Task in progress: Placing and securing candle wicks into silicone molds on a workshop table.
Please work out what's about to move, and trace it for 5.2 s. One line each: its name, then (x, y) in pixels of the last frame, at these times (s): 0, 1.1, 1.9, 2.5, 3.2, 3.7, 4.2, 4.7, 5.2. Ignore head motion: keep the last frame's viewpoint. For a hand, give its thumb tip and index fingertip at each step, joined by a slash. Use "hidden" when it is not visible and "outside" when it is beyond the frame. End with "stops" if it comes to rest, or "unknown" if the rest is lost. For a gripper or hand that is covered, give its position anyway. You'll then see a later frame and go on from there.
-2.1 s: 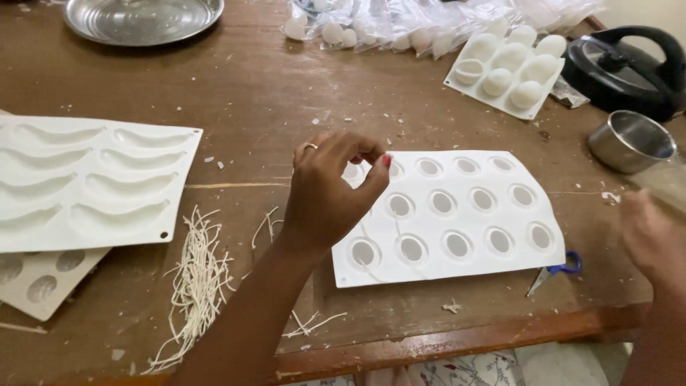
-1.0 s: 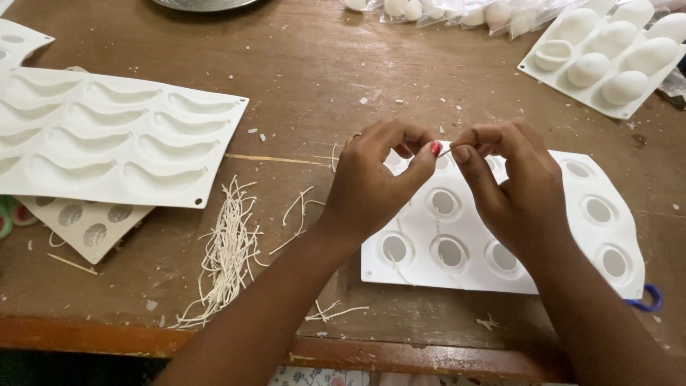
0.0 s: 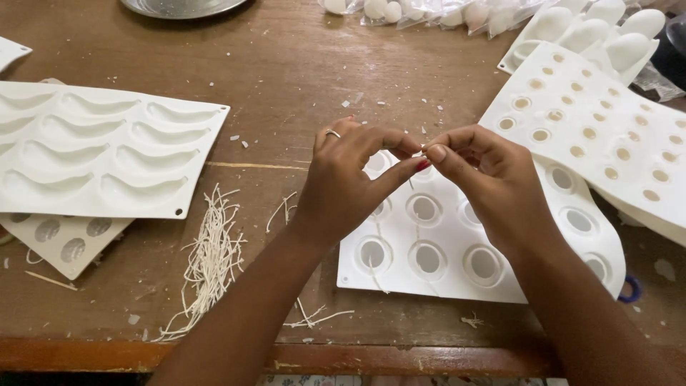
white silicone mold with fifteen oval cavities: (475, 214) (474, 212) (427, 203) stops
short white cotton wick: (418, 158) (466, 126) (436, 149) (415, 174) (414, 175) (418, 174) (420, 174) (421, 181) (419, 184)
left hand: (422, 170)/(405, 154) (358, 180)/(334, 197) (313, 165)/(299, 181) (308, 150)/(295, 153) (415, 170)/(412, 165) (413, 167)/(410, 163) (419, 169)/(409, 162) (408, 168)/(403, 164) (416, 167)/(406, 163)
right hand: (435, 157)/(428, 154) (494, 119)/(488, 118) (462, 139)/(456, 141) (436, 166)/(434, 165) (440, 164)/(436, 157) (439, 158)/(436, 158) (434, 163)/(431, 168) (427, 165)/(429, 159) (432, 164)/(434, 163)

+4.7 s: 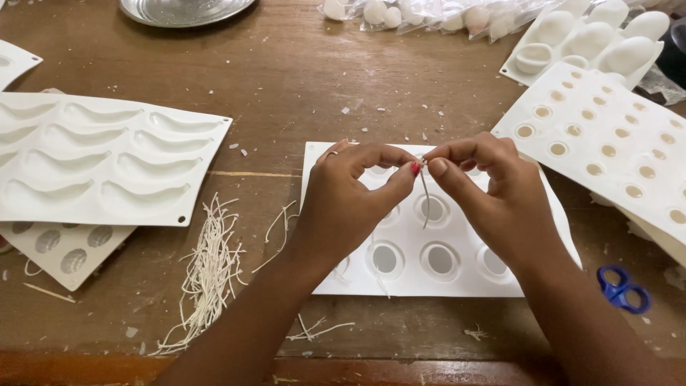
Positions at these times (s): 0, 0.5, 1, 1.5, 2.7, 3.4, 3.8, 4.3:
short white cotton wick: (424, 187) (423, 189) (433, 143) (439, 165) (433, 152) (445, 182) (449, 144) (503, 119)
thin white wick strand: hidden hidden hidden hidden hidden hidden (411, 131) (312, 117)
left hand: (411, 174)/(407, 169) (420, 173)/(409, 169) (417, 170)/(422, 151) (435, 182)/(432, 151) (419, 166)/(419, 167) (433, 174)/(427, 164) (411, 150)/(404, 147) (294, 84)/(289, 93)
right hand: (431, 171)/(432, 164) (435, 169)/(438, 168) (457, 152)/(449, 156) (456, 158)/(435, 158) (462, 151)/(450, 150) (444, 164)/(439, 165) (472, 144)/(462, 149) (524, 114)/(518, 117)

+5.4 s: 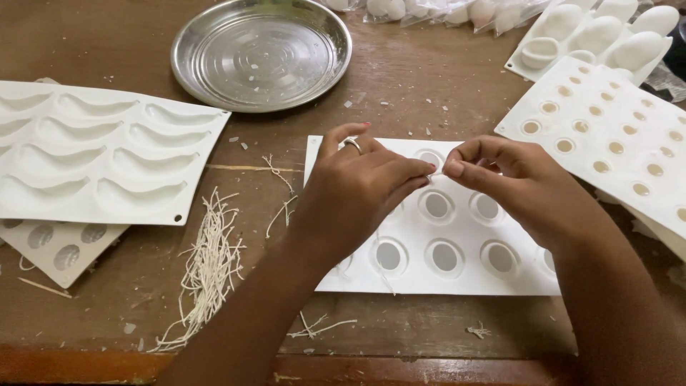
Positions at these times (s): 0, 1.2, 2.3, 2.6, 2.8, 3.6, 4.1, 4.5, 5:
short white cotton wick: (437, 173) (424, 177) (422, 198) (424, 203) (425, 203) (430, 209) (426, 213) stops
left hand: (429, 186)/(426, 169) (412, 175)/(396, 159) (402, 186)/(388, 177) (408, 193)/(392, 186) (415, 199)/(397, 192) (423, 214)/(409, 203) (420, 225)/(404, 209) stops
right hand: (451, 170)/(445, 178) (437, 194)/(444, 185) (452, 221)/(443, 210) (453, 205)/(450, 197) (435, 213)/(432, 194) (454, 202)/(443, 188) (433, 220)/(432, 204) (433, 220)/(430, 202) (426, 221)/(428, 203)

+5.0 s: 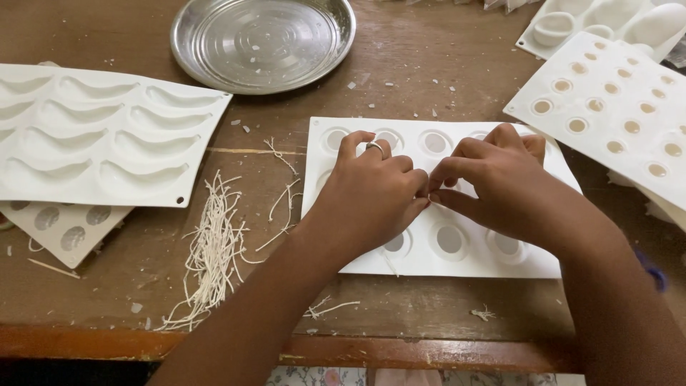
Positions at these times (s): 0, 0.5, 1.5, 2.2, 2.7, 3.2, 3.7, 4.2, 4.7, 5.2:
thin white wick strand: (281, 157) (281, 157) (285, 166) (280, 162) (283, 161) (289, 164) (323, 131) (411, 162) (418, 164) (425, 148)
left hand: (423, 204)/(410, 192) (427, 195)/(403, 188) (281, 169)/(281, 160) (269, 149)/(268, 153) (263, 153)/(265, 156) (280, 161)/(273, 154) (308, 127)/(310, 137) (404, 159)/(394, 153) (404, 164)/(395, 163) (414, 158)/(408, 150)
right hand: (431, 205)/(433, 186) (444, 193)/(446, 177) (445, 191)/(449, 174) (442, 192)/(444, 177) (441, 193)/(441, 176) (436, 196)/(437, 177) (425, 185)/(426, 165) (418, 171)/(430, 164) (428, 169)/(437, 157) (437, 158)/(449, 152)

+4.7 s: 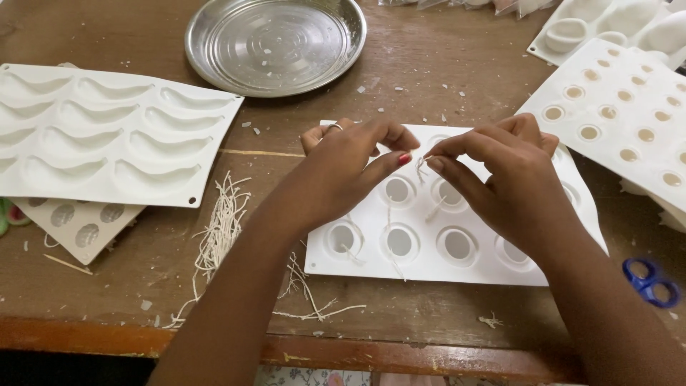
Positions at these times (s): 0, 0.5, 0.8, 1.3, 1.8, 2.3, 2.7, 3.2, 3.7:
thin white wick strand: (421, 165) (428, 149) (456, 145) (458, 146) (455, 149) (455, 145) (450, 136) (434, 134) (433, 145)
thin white wick strand: hidden hidden (388, 152) (290, 144) (285, 155) stops
left hand: (407, 165)/(399, 164) (417, 159)/(412, 151) (395, 141)/(390, 141) (279, 133)/(277, 143) (253, 137)/(258, 145) (462, 162)/(445, 134) (434, 146)/(424, 139) (424, 136)/(413, 130) (425, 139)/(414, 136)
right hand: (431, 170)/(441, 159) (440, 159)/(453, 154) (466, 143)/(475, 139) (469, 141)/(476, 139) (466, 144)/(473, 141) (467, 149)/(474, 139) (470, 147)/(478, 137) (453, 148)/(455, 137) (459, 163)/(443, 156)

